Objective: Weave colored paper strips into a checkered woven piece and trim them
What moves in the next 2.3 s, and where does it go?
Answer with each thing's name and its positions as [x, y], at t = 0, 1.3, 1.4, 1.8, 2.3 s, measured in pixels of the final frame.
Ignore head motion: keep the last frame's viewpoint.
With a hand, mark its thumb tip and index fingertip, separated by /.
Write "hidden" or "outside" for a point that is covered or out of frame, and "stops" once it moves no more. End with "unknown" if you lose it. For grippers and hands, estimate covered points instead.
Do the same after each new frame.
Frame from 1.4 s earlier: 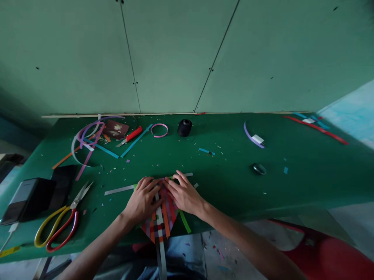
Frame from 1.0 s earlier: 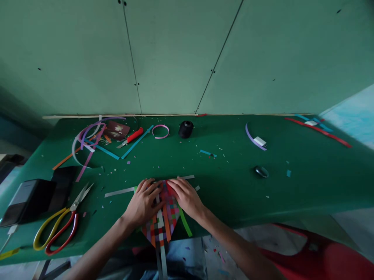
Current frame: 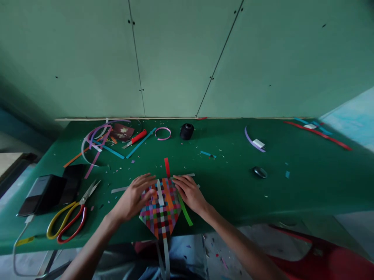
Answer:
left hand: [152, 192]/[158, 180] [141, 195]/[143, 183] [141, 195]/[143, 182] [142, 195]/[142, 183] [141, 200]/[143, 183]
right hand: [177, 185]/[169, 179] [146, 190]/[144, 188] [145, 189]/[143, 188] [146, 194]/[144, 192] [147, 196]/[144, 193]

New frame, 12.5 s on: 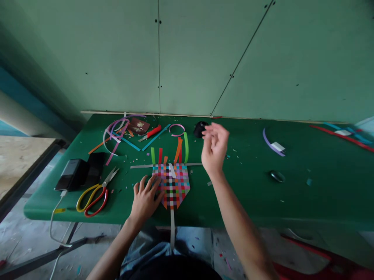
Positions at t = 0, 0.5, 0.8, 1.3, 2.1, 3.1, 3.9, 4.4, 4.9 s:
left hand: [161, 191]/[162, 178] [160, 189]/[162, 177] [160, 189]/[162, 181] [150, 189]/[154, 184] [153, 194]/[156, 187] [142, 187]/[143, 183] [146, 193]/[150, 186] [149, 190]/[152, 186] [150, 188]/[155, 185]
right hand: [208, 133]/[207, 123] [154, 156]/[152, 157] [153, 167]/[153, 167] [153, 172]/[151, 168] [153, 177]/[152, 174] [155, 190]/[152, 189] [155, 186]/[151, 187] stops

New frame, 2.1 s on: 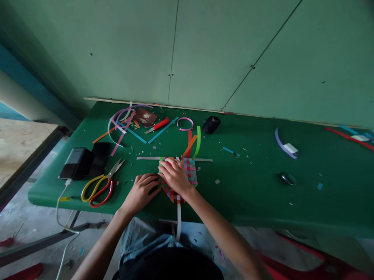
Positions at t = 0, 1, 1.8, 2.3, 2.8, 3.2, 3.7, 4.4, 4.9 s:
left hand: [160, 188]/[162, 182] [149, 181]/[150, 178] [153, 187]/[157, 181] [155, 184]/[159, 180] [157, 182]/[161, 180] [156, 181]/[160, 181] [155, 179]/[160, 177] [155, 184]/[161, 181] [157, 192]/[164, 182]
right hand: [160, 171]/[158, 168] [162, 185]/[159, 184] [162, 181]/[158, 181] [161, 179]/[160, 181] [162, 180]/[159, 181] [161, 180]/[160, 180] [161, 180]/[160, 176] [162, 179]/[160, 176] [162, 180]/[162, 181]

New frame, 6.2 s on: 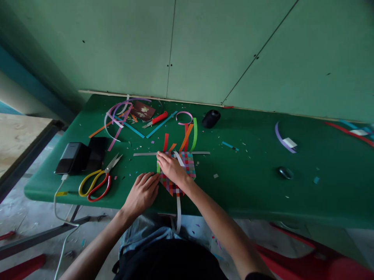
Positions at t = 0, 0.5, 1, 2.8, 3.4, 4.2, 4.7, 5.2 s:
scissors with red and yellow handles: [101, 177] [101, 177] [101, 177] hidden [151, 177] stops
left hand: [156, 186]/[164, 177] [154, 186]/[163, 178] [149, 185]/[157, 175] unknown
right hand: [159, 161]/[153, 156] [161, 162]/[154, 156] [160, 163]/[154, 156] [162, 161]/[161, 166] [161, 163]/[160, 168] stops

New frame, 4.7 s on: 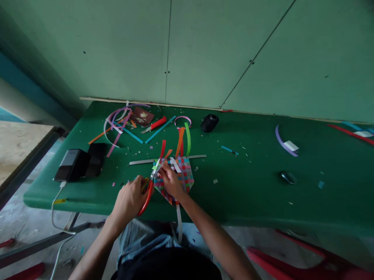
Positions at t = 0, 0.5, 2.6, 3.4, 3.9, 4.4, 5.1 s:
left hand: [152, 184]/[145, 188] [151, 184]/[145, 189] [157, 181]/[150, 179] [156, 180]/[150, 179] [156, 181]/[149, 184] [150, 183]/[145, 186] [148, 185]/[140, 188]
right hand: [159, 168]/[160, 175] [157, 169]/[158, 176] [162, 169]/[157, 168] [161, 166]/[160, 167] [160, 166]/[158, 168] [158, 167]/[157, 169] [157, 169]/[162, 167]

